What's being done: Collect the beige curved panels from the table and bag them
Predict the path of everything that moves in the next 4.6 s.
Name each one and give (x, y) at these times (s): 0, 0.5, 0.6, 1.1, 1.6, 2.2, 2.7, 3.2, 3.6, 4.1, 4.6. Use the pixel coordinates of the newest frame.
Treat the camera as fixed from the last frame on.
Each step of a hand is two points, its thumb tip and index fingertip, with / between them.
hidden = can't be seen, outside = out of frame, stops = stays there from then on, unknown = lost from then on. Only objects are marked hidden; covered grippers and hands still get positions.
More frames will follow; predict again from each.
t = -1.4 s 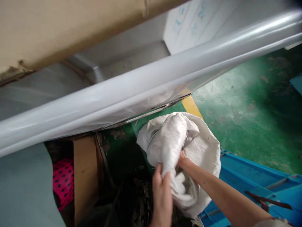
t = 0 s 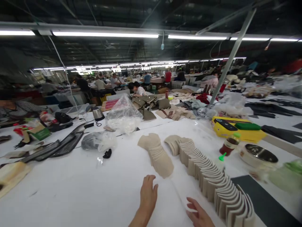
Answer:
left hand: (153, 185)/(156, 178) (160, 162)/(159, 153) (160, 162)/(159, 153) (160, 159)/(160, 153) (160, 159)/(159, 150) (160, 158)/(158, 148) (161, 159)/(159, 149) (161, 158)/(157, 143) (163, 159)/(157, 145) stops

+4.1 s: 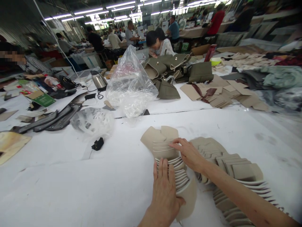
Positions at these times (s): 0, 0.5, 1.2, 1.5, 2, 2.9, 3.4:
small bunch of beige panels: (160, 135) (160, 135) (160, 135) (157, 138) (152, 138) (155, 142) (155, 142)
left hand: (182, 201)/(172, 165) (183, 198)/(172, 164) (189, 207)/(175, 171) (190, 210)/(177, 175) (190, 210)/(177, 176) (181, 186)/(176, 174) (173, 178)/(175, 173)
right hand: (185, 152)/(169, 147) (184, 152)/(172, 152) (174, 156)/(176, 161) (161, 137)/(160, 132) (146, 129)/(146, 127) (175, 141)/(173, 137) (172, 145)/(169, 141)

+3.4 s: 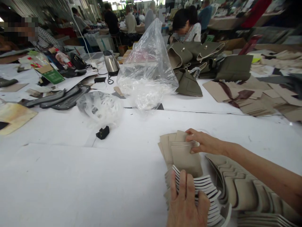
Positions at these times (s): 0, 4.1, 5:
right hand: (193, 151)/(188, 146) outside unknown

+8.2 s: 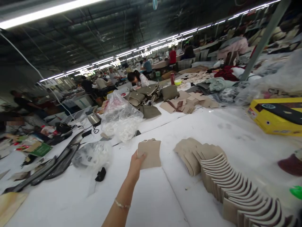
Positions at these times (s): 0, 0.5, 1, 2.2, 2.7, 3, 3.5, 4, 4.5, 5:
left hand: (147, 152)/(145, 148) outside unknown

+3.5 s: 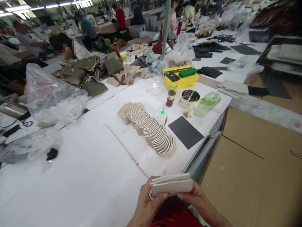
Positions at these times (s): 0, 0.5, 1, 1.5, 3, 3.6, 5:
small bunch of beige panels: (171, 185) (162, 187) (142, 190) (121, 191) (138, 183) (137, 183) (139, 191)
left hand: (167, 193)/(167, 184) (157, 196)/(157, 190) (136, 199)/(137, 192) (117, 204)/(117, 197) (131, 189)/(128, 184) (130, 188)/(130, 188) (129, 190)/(130, 194)
right hand: (179, 194)/(173, 180) (168, 196)/(163, 186) (147, 194)/(144, 187) (127, 191)/(127, 190) (143, 186)/(146, 187) (142, 186)/(145, 188) (143, 194)/(141, 189)

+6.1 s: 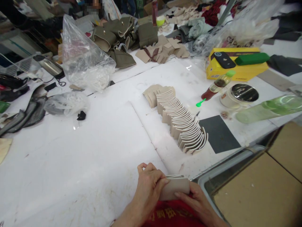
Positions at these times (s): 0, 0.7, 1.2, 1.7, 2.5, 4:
small bunch of beige panels: (172, 187) (172, 184) (176, 182) (176, 182) (182, 182) (203, 152)
left hand: (167, 180)/(166, 187) (160, 178)/(163, 178) (155, 177)/(159, 178) (153, 170)/(157, 171) (165, 174)/(166, 180) (189, 152)/(194, 149)
right hand: (175, 192)/(170, 185) (179, 191)/(177, 191) (183, 189)/(177, 184) (188, 191)/(179, 183) (192, 190)/(185, 184) (212, 156)/(202, 149)

